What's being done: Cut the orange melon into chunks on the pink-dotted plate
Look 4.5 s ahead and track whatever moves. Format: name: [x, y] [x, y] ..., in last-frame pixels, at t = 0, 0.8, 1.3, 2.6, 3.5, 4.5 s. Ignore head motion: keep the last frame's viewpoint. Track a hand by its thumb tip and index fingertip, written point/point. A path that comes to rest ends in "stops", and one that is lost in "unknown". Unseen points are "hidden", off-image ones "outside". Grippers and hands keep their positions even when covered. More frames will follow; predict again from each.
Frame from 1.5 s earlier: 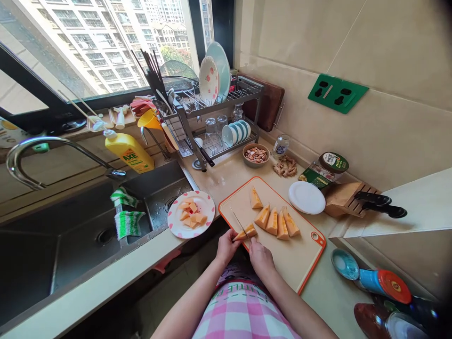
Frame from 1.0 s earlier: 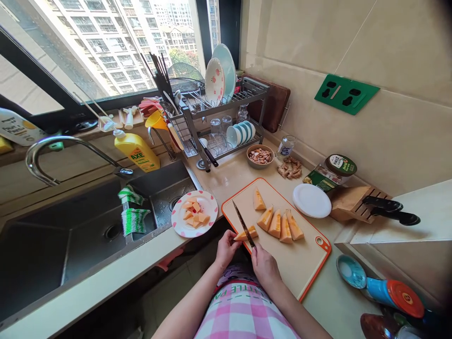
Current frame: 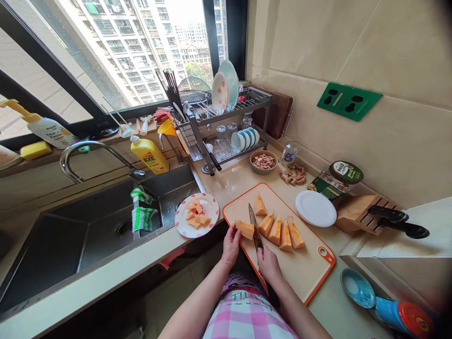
kitchen knife with perforated blade: [227, 230] [179, 229] [173, 226] [182, 221] [181, 224] [179, 223]
orange melon wedge: [244, 229] [178, 224] [171, 216] [181, 212] [181, 217] hidden
left hand: [241, 231]/[239, 225] [172, 216]/[182, 217] [169, 210]/[177, 212] [180, 209]/[185, 206] [179, 215]/[181, 217] unknown

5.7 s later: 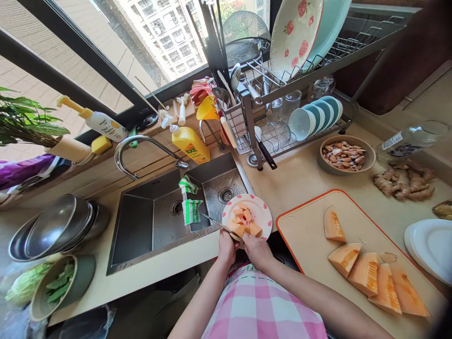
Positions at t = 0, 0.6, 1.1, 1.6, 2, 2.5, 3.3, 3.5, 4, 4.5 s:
kitchen knife with perforated blade: [226, 229] [230, 232] [236, 229] [235, 227] [246, 211] [240, 215] [234, 218] [238, 213] stops
orange melon wedge: hidden [233, 234] [223, 232] [217, 236] [216, 235] [222, 232] [226, 230] [227, 227] [229, 225] [229, 223]
right hand: [245, 242]/[243, 240] [246, 242]/[245, 242] [248, 241]/[246, 244] [244, 237]/[244, 243] [249, 225]/[249, 230] [247, 230]/[250, 238] [243, 230]/[248, 239] [243, 226]/[245, 234] [239, 225]/[242, 235] [236, 224]/[238, 234]

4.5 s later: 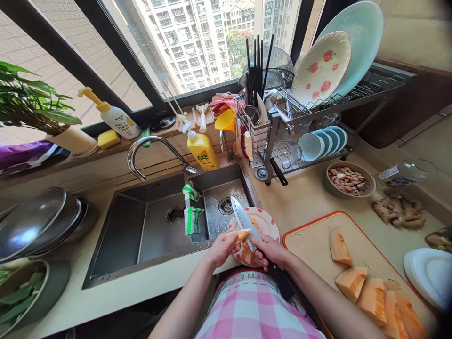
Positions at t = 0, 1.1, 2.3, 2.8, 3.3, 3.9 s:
kitchen knife with perforated blade: [250, 229] [247, 219] [274, 262] [271, 281] [268, 304] [278, 294]
orange melon wedge: [242, 236] [240, 232] [199, 306] hidden hidden hidden
left hand: [240, 235]/[247, 235] [236, 231]/[238, 226] [196, 310]/[192, 312] unknown
right hand: [249, 238]/[250, 250] [253, 232]/[248, 226] [293, 277]/[298, 287] unknown

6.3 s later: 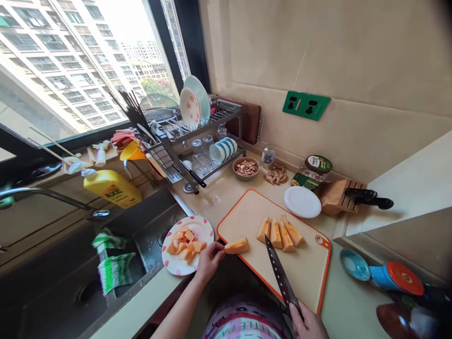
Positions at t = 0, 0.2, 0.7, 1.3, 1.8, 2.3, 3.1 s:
kitchen knife with perforated blade: [282, 278] [277, 270] [265, 254] [264, 253] [261, 253] [258, 257] [252, 260]
orange melon wedge: [237, 246] [257, 265] [258, 267] [259, 267] [259, 268] [259, 265] [259, 263]
left hand: [227, 249]/[225, 250] [244, 268]/[243, 268] [253, 280]/[250, 276] [257, 277]/[253, 273] [259, 278]/[253, 275] [258, 275]/[253, 272] [258, 275]/[252, 270]
right hand: [288, 301]/[285, 313] [286, 295]/[281, 303] [277, 279]/[274, 283] [276, 274]/[273, 276] [274, 272]/[272, 272] [271, 276]/[270, 279] [268, 281]/[266, 283]

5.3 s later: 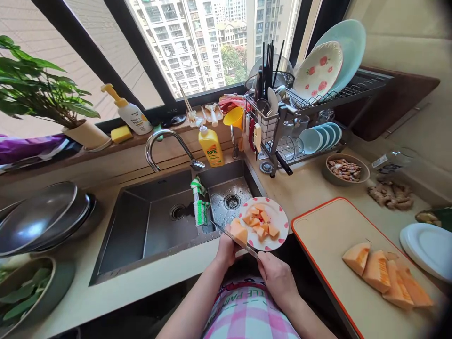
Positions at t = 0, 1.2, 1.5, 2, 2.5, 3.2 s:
kitchen knife with perforated blade: [241, 243] [250, 248] [250, 245] stops
orange melon wedge: [239, 232] [247, 235] [248, 236] [250, 235] [247, 232] [244, 230]
left hand: [231, 222]/[244, 225] [242, 228]/[251, 226] [247, 229]/[255, 228] [247, 230]/[252, 232] [246, 229]/[249, 230] [242, 223]/[248, 227]
right hand: [262, 258]/[259, 264] [274, 252]/[268, 252] [273, 250]/[271, 254] [275, 251]/[271, 253] [270, 249]/[267, 252] [271, 250]/[267, 251]

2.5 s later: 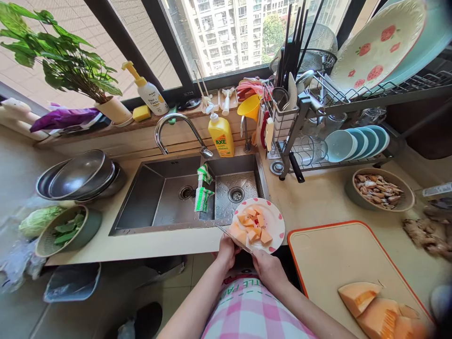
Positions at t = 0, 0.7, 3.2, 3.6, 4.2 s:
kitchen knife with perforated blade: [240, 244] [241, 244] [243, 242] [244, 234] [251, 234]
orange melon wedge: [237, 233] [234, 230] [240, 233] [243, 237] [230, 244]

